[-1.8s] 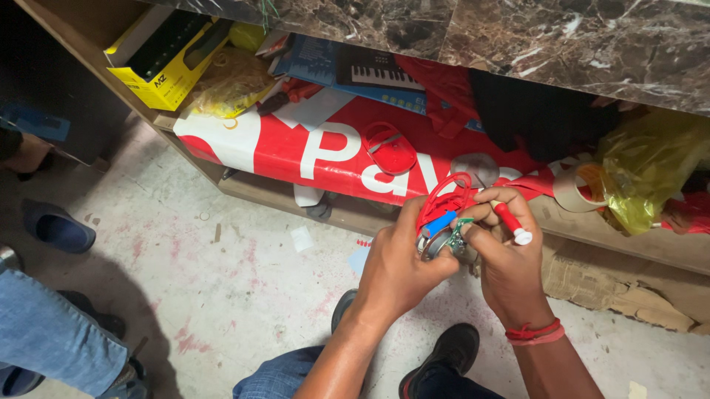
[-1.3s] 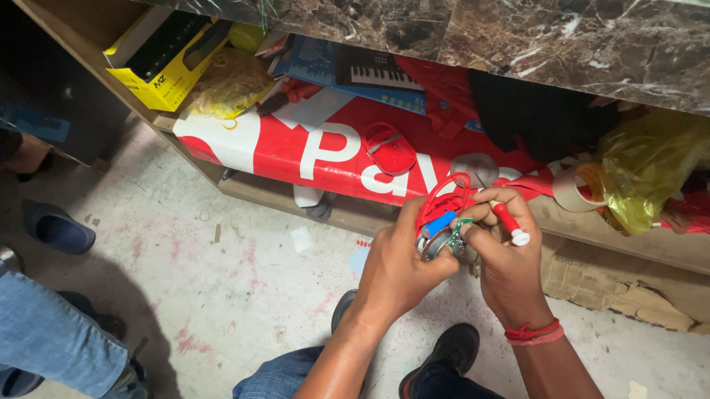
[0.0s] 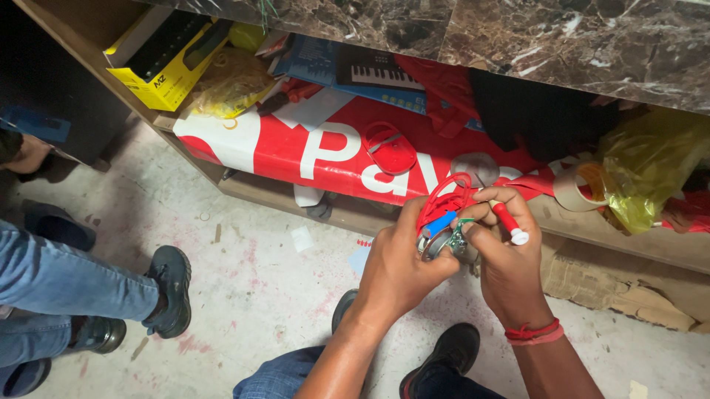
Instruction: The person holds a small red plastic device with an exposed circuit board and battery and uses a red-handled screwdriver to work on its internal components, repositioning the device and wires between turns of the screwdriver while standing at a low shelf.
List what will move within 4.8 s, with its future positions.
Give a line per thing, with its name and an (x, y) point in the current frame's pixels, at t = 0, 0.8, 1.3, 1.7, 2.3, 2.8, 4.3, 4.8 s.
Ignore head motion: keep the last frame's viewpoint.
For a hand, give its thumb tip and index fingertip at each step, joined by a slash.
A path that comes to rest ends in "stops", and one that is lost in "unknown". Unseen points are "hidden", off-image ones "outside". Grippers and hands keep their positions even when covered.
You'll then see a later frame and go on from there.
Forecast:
red plastic speaker with exposed circuit board: (445, 221) (445, 220) (442, 217) (442, 217) (431, 207) (435, 211) (412, 202) (406, 198)
red-handled screwdriver with white cap: (505, 216) (506, 217) (499, 217) (499, 217) (500, 212) (499, 214) (535, 218) (533, 219)
left hand: (447, 252)/(429, 198) (447, 253)/(426, 199) (447, 249)/(422, 195) (448, 249)/(424, 195) (444, 238)/(418, 191) (445, 240)/(421, 187) (419, 222)/(422, 190) (417, 217)/(413, 181)
right hand: (468, 228)/(478, 197) (466, 229)/(478, 198) (465, 236)/(476, 196) (465, 237)/(475, 197) (455, 234)/(480, 186) (453, 232)/(481, 189) (518, 204)/(513, 179) (551, 208)/(502, 203)

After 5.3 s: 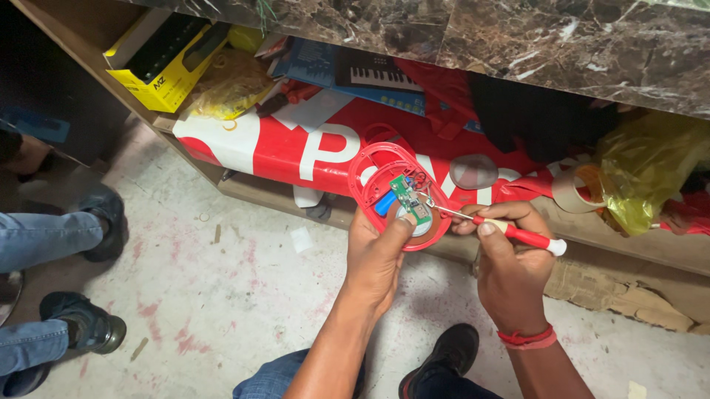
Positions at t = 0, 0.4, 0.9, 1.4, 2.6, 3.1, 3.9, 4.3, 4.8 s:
red-handled screwdriver with white cap: (508, 231) (507, 230) (510, 231) (506, 229) (479, 245) (479, 244) (476, 242) (476, 240) (468, 233)
right hand: (483, 225)/(485, 214) (481, 226)/(483, 216) (483, 225)/(486, 214) (479, 225)/(482, 214) (415, 244)/(455, 212) (418, 243)/(456, 210) (417, 244)/(455, 204) (418, 243)/(453, 204) (417, 242)/(447, 198)

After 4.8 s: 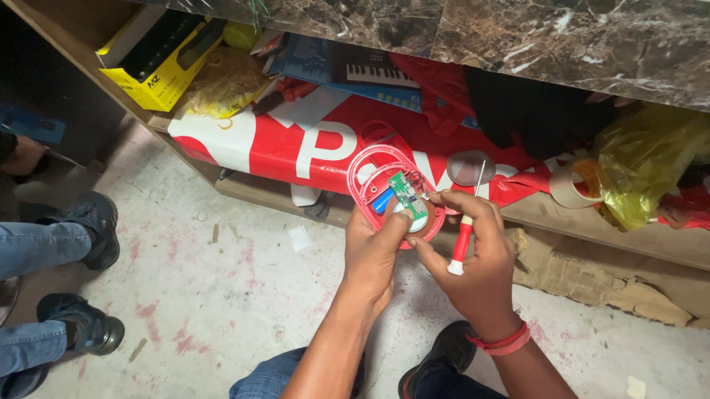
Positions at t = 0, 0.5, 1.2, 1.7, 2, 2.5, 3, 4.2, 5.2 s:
red plastic speaker with exposed circuit board: (396, 197) (388, 198) (392, 198) (393, 197) (406, 198) (415, 204) (420, 204) (437, 213) (435, 214)
red-handled screwdriver with white cap: (466, 229) (522, 233) (472, 230) (522, 233) (540, 229) (475, 241) (472, 241) (494, 212) (491, 213)
left hand: (406, 213)/(409, 185) (399, 208)/(399, 180) (402, 210)/(405, 182) (406, 211)/(400, 180) (427, 222)/(414, 182) (436, 232)/(414, 188) (439, 232)/(417, 193) (439, 237)/(422, 190) (450, 242)/(422, 197)
right hand: (415, 239)/(444, 194) (423, 233)/(460, 192) (426, 234)/(451, 193) (514, 217)/(496, 184) (531, 210)/(521, 206) (452, 234)/(460, 230) (448, 232)/(454, 229) (425, 232)/(469, 191) (420, 233)/(465, 202)

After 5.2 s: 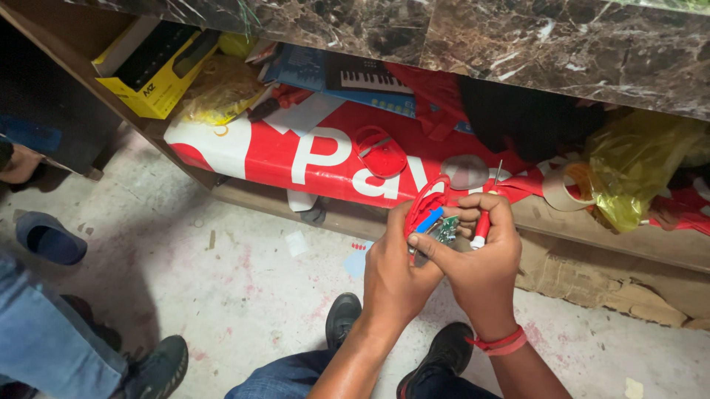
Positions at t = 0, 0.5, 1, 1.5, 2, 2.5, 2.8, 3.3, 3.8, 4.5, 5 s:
red plastic speaker with exposed circuit board: (429, 218) (434, 221) (430, 219) (425, 216) (427, 218) (427, 218) (425, 218) (411, 215) (401, 212) stops
left hand: (444, 246)/(417, 201) (445, 246)/(422, 201) (440, 245)/(413, 201) (437, 239)/(408, 199) (442, 242)/(412, 197) (440, 242)/(411, 200) (438, 238)/(412, 204) (430, 232)/(419, 199) (419, 227)/(419, 195) stops
right hand: (415, 237)/(459, 206) (418, 239)/(462, 205) (417, 239)/(455, 199) (420, 237)/(456, 197) (419, 236)/(455, 203) (417, 235)/(455, 210) (416, 234)/(451, 204) (464, 208)/(475, 196) (443, 224)/(457, 205) stops

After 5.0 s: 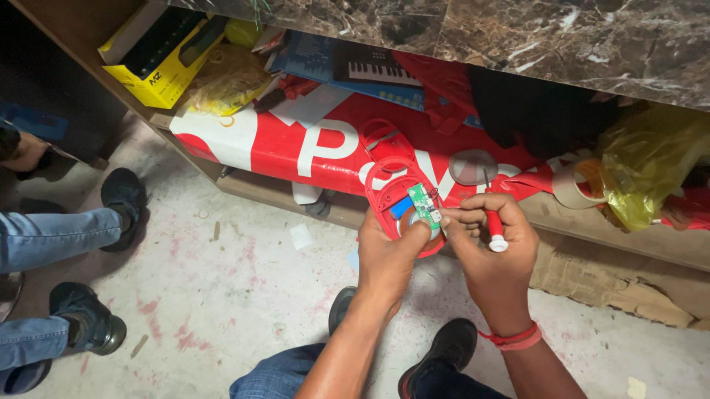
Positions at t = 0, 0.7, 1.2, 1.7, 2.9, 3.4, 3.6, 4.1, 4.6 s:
red plastic speaker with exposed circuit board: (406, 207) (408, 205) (404, 202) (433, 211) (445, 252) (435, 203) (421, 194) stops
red-handled screwdriver with white cap: (494, 218) (497, 221) (528, 201) (532, 206) (529, 220) (536, 199) (535, 203) (529, 225) (527, 240)
left hand: (426, 222)/(416, 191) (426, 222)/(419, 191) (406, 211)/(412, 188) (424, 231)/(443, 201) (408, 267)/(463, 236) (426, 227)/(434, 184) (417, 215)/(420, 178) (415, 217)/(410, 167) (411, 218)/(410, 162)
right hand: (447, 220)/(463, 206) (450, 218)/(466, 204) (576, 204)/(520, 176) (566, 198)/(534, 197) (547, 215)/(529, 218) (560, 196)/(538, 190) (564, 200)/(531, 194) (533, 221)/(531, 210) (529, 242)/(524, 228)

